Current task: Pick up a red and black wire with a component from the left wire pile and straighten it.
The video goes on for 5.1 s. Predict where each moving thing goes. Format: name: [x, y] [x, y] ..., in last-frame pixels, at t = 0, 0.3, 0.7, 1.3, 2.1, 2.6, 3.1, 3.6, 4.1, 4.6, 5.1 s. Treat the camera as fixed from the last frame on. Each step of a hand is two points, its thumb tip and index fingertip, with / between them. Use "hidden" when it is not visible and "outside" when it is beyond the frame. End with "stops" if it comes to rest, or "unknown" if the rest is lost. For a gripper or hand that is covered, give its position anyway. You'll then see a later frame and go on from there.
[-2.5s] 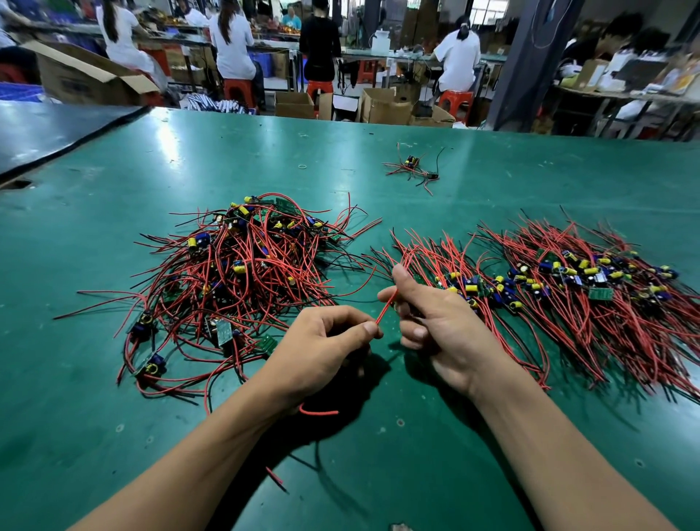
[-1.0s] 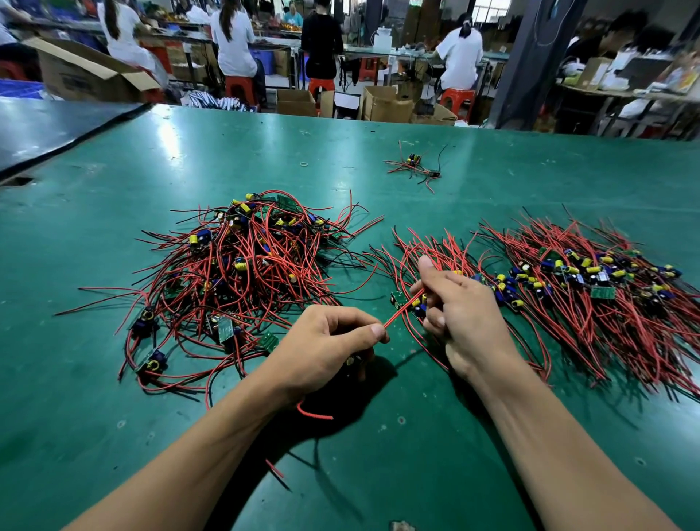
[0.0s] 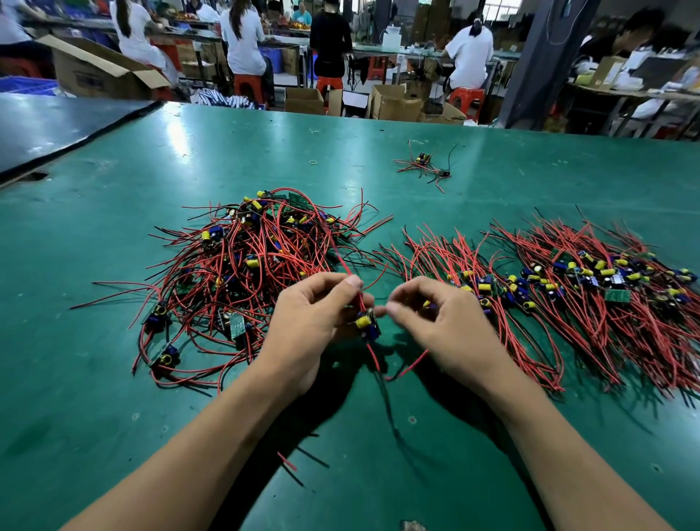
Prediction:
small circuit board with red and black wires: [366, 324] [363, 296] [378, 296] [390, 341] [374, 349] [381, 366] [373, 361] [370, 364] [367, 370] [367, 359] [364, 371]
left hand: [356, 279]/[358, 283] [336, 262]/[337, 263] [364, 277]/[377, 297] [393, 333]/[376, 324] [388, 322]/[393, 327] [401, 335]/[399, 338] [394, 323]/[398, 337] [402, 329]/[398, 341] [403, 339]/[405, 351] [395, 324]/[396, 338] [404, 340]/[403, 355]
right hand: [382, 314]/[387, 312] [360, 309]/[376, 325] [386, 300]/[386, 320] [380, 318]/[377, 310] [371, 299]/[362, 318] [418, 261]/[383, 291] [382, 276]/[357, 314] [410, 265]/[386, 300] [431, 255]/[419, 297] [384, 279]/[366, 314] [417, 258]/[395, 284]

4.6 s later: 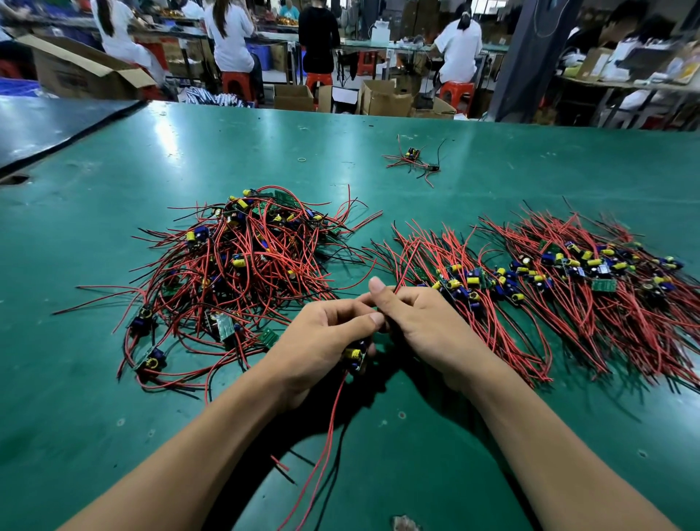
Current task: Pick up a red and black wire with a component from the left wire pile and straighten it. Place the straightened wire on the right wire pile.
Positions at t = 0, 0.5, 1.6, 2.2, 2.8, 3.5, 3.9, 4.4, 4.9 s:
small circuit board with red and black wires: [355, 356] [353, 369] [373, 317] [440, 270] hidden hidden hidden hidden hidden
small circuit board with red and black wires: [268, 337] [268, 337] [268, 337] [268, 337] [338, 330] [331, 315] [327, 307] [332, 312] [383, 271]
left hand: [383, 320]/[384, 334] [392, 336]/[391, 351] [316, 254]/[366, 275] [386, 339]/[394, 323] [345, 323]/[348, 320] [336, 314]/[332, 290] [314, 317]/[329, 297] [351, 287]/[354, 274] [386, 335]/[368, 293]
right hand: [371, 275]/[355, 311] [404, 254]/[384, 280] [387, 265]/[389, 280] [417, 272]/[435, 256] [373, 316]/[375, 311] [379, 303]/[383, 299] [373, 313]/[380, 307] [364, 299]/[358, 303] [421, 245]/[407, 248]

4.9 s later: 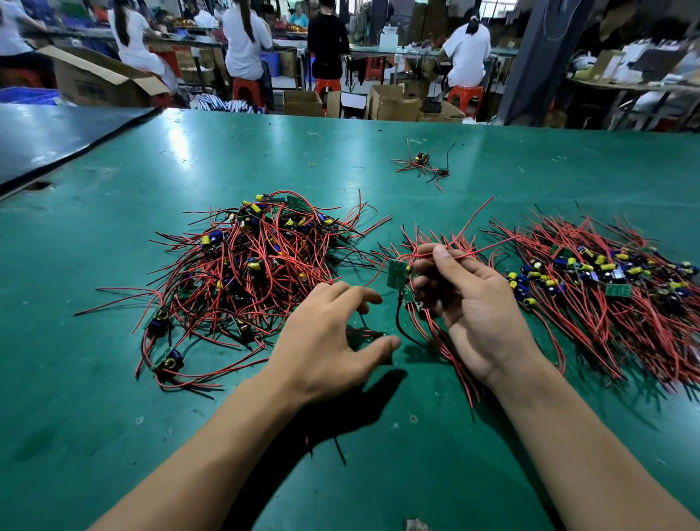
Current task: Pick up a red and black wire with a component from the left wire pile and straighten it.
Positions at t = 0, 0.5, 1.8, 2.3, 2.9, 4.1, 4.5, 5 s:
small circuit board with red and black wires: [397, 276] [411, 282] [388, 352] [383, 352] [391, 358] [378, 362] [379, 360] [382, 365]
left hand: [399, 339]/[380, 297] [358, 328]/[372, 291] [399, 319]/[411, 339] [398, 324]/[418, 331] [405, 333]/[411, 337] [399, 331]/[409, 341] [392, 324]/[395, 336] [402, 332]/[402, 342]
right hand: [433, 250]/[419, 252] [442, 248]/[427, 249] [395, 282]/[398, 300] [381, 303]/[376, 312] [389, 282]/[404, 308] [432, 256]/[412, 287] [375, 293]/[371, 326] [447, 253]/[415, 280]

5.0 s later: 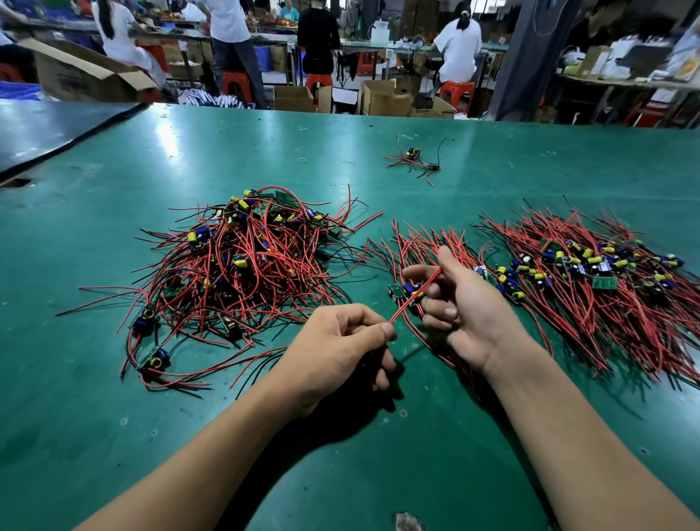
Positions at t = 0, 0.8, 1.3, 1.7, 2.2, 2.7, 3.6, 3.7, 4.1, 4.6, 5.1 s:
small circuit board with red and black wires: [371, 360] [363, 331] [345, 285] [366, 263] [384, 315] [381, 313] [366, 348] [369, 351] [366, 353] [368, 356] [371, 363]
left hand: [391, 327]/[391, 336] [372, 291]/[387, 303] [340, 267]/[339, 250] [364, 285]/[359, 260] [379, 292]/[397, 306] [379, 295]/[394, 308] [385, 315]/[389, 335] [387, 318]/[391, 339] [382, 317]/[387, 336] [385, 318]/[387, 337] [390, 328]/[391, 348]
right hand: [436, 248]/[404, 275] [434, 238]/[393, 272] [335, 331]/[349, 329] [389, 262]/[382, 284] [389, 284]/[396, 296] [383, 281]/[390, 290] [394, 267]/[390, 291] [408, 259]/[402, 284] [392, 264]/[383, 294] [397, 261]/[381, 293] [430, 245]/[414, 279]

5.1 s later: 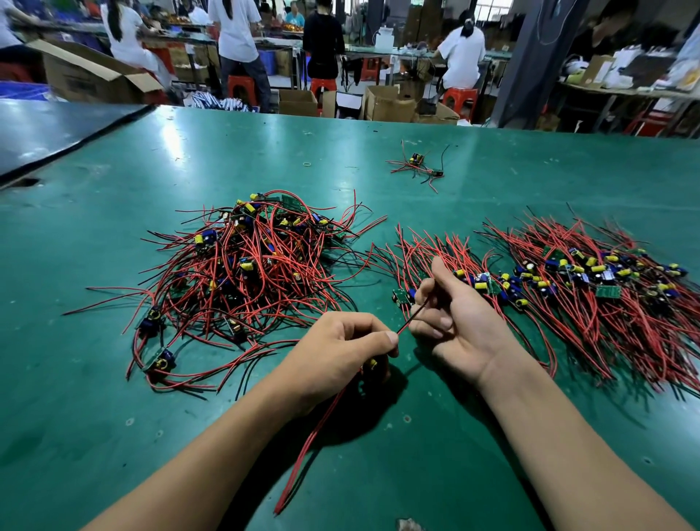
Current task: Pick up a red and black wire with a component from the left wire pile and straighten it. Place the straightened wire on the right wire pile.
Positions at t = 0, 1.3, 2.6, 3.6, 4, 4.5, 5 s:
small circuit board with red and black wires: [374, 368] [369, 314] hidden hidden hidden hidden hidden
small circuit board with red and black wires: hidden hidden [381, 306] [383, 289] [373, 313] [374, 328] [376, 342]
left hand: [394, 333]/[395, 354] [358, 279]/[377, 295] [385, 321]/[378, 277] [374, 295]/[384, 285] [378, 296]/[376, 300] [387, 313]/[375, 310] [390, 318]/[396, 326]
right hand: [434, 251]/[418, 285] [386, 278]/[390, 287] [387, 277]/[377, 315] [382, 287]/[368, 298] [370, 302]/[365, 322] [383, 281]/[375, 306] [382, 281]/[370, 297]

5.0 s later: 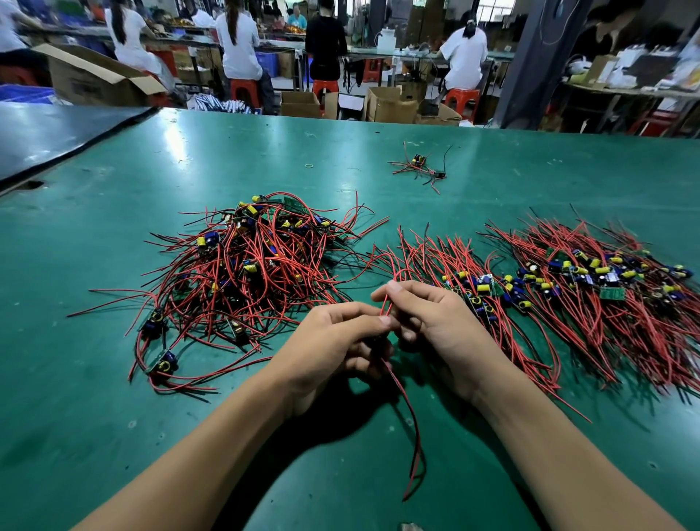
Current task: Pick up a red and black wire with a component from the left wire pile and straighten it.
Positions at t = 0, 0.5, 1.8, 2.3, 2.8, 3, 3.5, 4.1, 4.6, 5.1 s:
small circuit board with red and black wires: [377, 345] [375, 359] [366, 364] [362, 365] [355, 358] [353, 356] [354, 357] [352, 351] [351, 351] [350, 327]
left hand: [392, 321]/[398, 329] [392, 337]/[400, 350] [399, 334]/[399, 350] [396, 332]/[400, 349] [390, 326]/[391, 340] [392, 328]/[390, 345] [393, 328]/[393, 346] [390, 326]/[389, 343] [389, 320]/[393, 337] [363, 293]/[378, 301]
right hand: [384, 284]/[372, 299] [372, 301]/[356, 317] [413, 265]/[397, 291] [431, 250]/[403, 267] [379, 278]/[361, 303] [390, 273]/[386, 313] [421, 261]/[411, 287] [423, 263]/[419, 289] [448, 241]/[408, 269] [446, 245]/[408, 268]

